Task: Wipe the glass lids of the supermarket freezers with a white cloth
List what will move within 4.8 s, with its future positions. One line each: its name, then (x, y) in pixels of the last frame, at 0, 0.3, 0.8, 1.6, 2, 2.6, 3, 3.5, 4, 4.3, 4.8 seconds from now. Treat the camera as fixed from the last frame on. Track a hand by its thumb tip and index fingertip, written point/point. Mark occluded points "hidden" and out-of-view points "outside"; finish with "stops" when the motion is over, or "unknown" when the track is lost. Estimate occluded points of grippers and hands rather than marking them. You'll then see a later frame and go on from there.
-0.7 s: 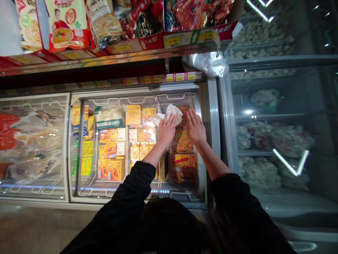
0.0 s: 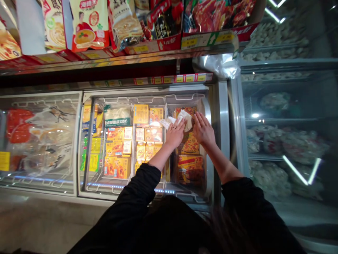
white cloth: (178, 120) (176, 111) (173, 114) (150, 111) (158, 120) (144, 125) (136, 114) (130, 110) (129, 111) (113, 116) (108, 111)
left hand: (181, 130)/(185, 121) (177, 119)/(183, 111) (173, 122)/(180, 114) (152, 120)/(158, 110) (160, 130)/(167, 122) (146, 134)/(153, 125) (138, 122)/(143, 113) (131, 117)/(136, 108) (130, 120)/(135, 112) (116, 125)/(119, 115) (112, 118)/(115, 108)
right hand: (195, 126)/(192, 114) (195, 126)/(192, 115) (182, 128)/(184, 117) (172, 126)/(174, 117) (173, 126)/(175, 117) (157, 123)/(161, 115) (156, 124)/(160, 115) (157, 124)/(160, 114) (138, 121)/(141, 112) (131, 120)/(132, 111) (129, 122)/(129, 115)

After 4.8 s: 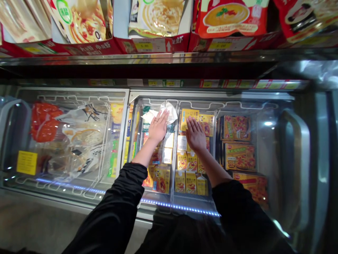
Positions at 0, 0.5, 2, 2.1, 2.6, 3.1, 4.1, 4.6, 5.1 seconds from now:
white cloth: (161, 114) (168, 120) (144, 131) (144, 131) (143, 134) (141, 126) (140, 131) (145, 137) (159, 138)
left hand: (165, 123)/(169, 112) (172, 131)/(177, 119) (134, 143)/(132, 130) (130, 145)/(127, 133) (128, 145)/(128, 134) (128, 145)/(125, 133) (126, 144)/(126, 134) (130, 147)/(127, 136) (149, 147)/(147, 135)
right hand: (187, 130)/(184, 121) (187, 130)/(185, 119) (183, 132)/(183, 119) (169, 136)/(168, 125) (140, 145)/(139, 135) (138, 137)/(137, 127) (137, 141)/(134, 132) (143, 145)/(139, 135) (155, 151)/(152, 141)

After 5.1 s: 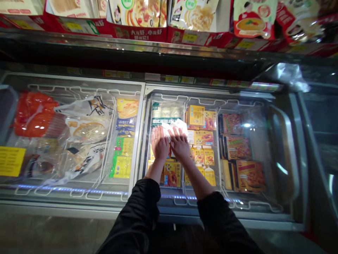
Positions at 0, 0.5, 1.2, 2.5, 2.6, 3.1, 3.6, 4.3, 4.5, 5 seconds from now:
white cloth: (173, 129) (184, 133) (184, 136) (202, 135) (197, 133) (206, 137) (220, 132) (241, 131) (230, 138) (236, 136)
left hand: (165, 137)/(163, 125) (164, 137)/(161, 126) (167, 136)/(161, 127) (191, 147)/(189, 134) (191, 147)/(188, 135) (191, 147)/(188, 136) (201, 146)/(196, 136) (214, 142)/(212, 131) (214, 142)/(211, 132) (214, 142)/(210, 133)
right hand: (171, 141)/(167, 131) (183, 143)/(181, 133) (186, 145)/(183, 136) (204, 144)/(200, 134) (200, 142)/(195, 133) (211, 147)/(209, 138) (225, 140)/(222, 131) (244, 139)/(244, 131) (235, 146)/(232, 137) (242, 145)/(238, 135)

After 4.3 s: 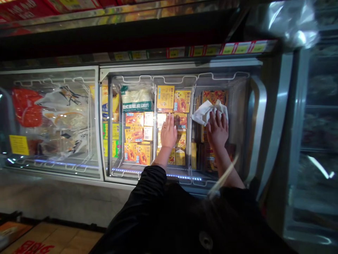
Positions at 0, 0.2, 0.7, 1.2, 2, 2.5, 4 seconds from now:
white cloth: (210, 113) (196, 122) (203, 119) (215, 111) (221, 118) (209, 132) (218, 126)
left hand: (174, 127)/(173, 115) (174, 127)/(172, 116) (174, 127)/(172, 117) (177, 129)/(177, 118) (197, 140)/(203, 129) (192, 155)/(195, 141) (226, 132)/(227, 120)
right hand: (208, 123)/(211, 113) (195, 131)/(196, 120) (203, 129)/(202, 118) (218, 120)/(217, 109) (224, 129)/(227, 117) (211, 143)/(207, 130) (247, 131)/(248, 117)

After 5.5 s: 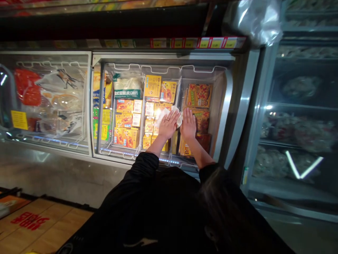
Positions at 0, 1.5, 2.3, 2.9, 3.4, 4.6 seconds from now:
white cloth: (169, 118) (146, 110) (123, 104) (128, 102) (128, 115) (101, 112)
left hand: (177, 123)/(180, 113) (147, 115)/(152, 106) (124, 108)/(126, 99) (127, 104)/(131, 95) (130, 120)/(131, 110) (103, 113)/(101, 104)
right hand: (183, 121)/(184, 111) (154, 116)/(160, 107) (136, 109)/(140, 101) (134, 109)/(140, 100) (135, 110)/(134, 99) (136, 109)/(140, 99)

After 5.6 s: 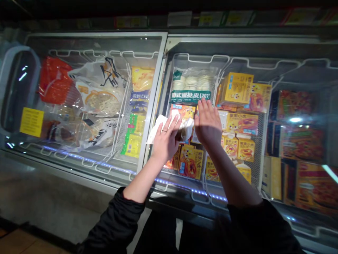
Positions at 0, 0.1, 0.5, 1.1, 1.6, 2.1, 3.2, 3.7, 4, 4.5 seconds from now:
white cloth: (170, 129) (173, 120) (169, 135) (179, 149) (172, 150) (191, 139) (207, 135) (219, 146) (211, 154) (242, 139)
left hand: (174, 138)/(182, 119) (178, 128)/(186, 113) (173, 144)/(176, 125) (183, 156)/(186, 139) (177, 156)/(176, 140) (197, 146)/(199, 129) (211, 141)/(215, 125) (229, 154)/(237, 139) (215, 160)/(226, 143) (250, 146)/(253, 130)
right hand: (198, 116)/(198, 100) (198, 115)/(198, 101) (198, 116)/(198, 99) (206, 138)/(205, 122) (209, 141)/(204, 123) (221, 153)/(224, 136) (242, 161)/(245, 142) (246, 161)/(241, 141) (266, 164)/(265, 143) (273, 165)/(266, 145)

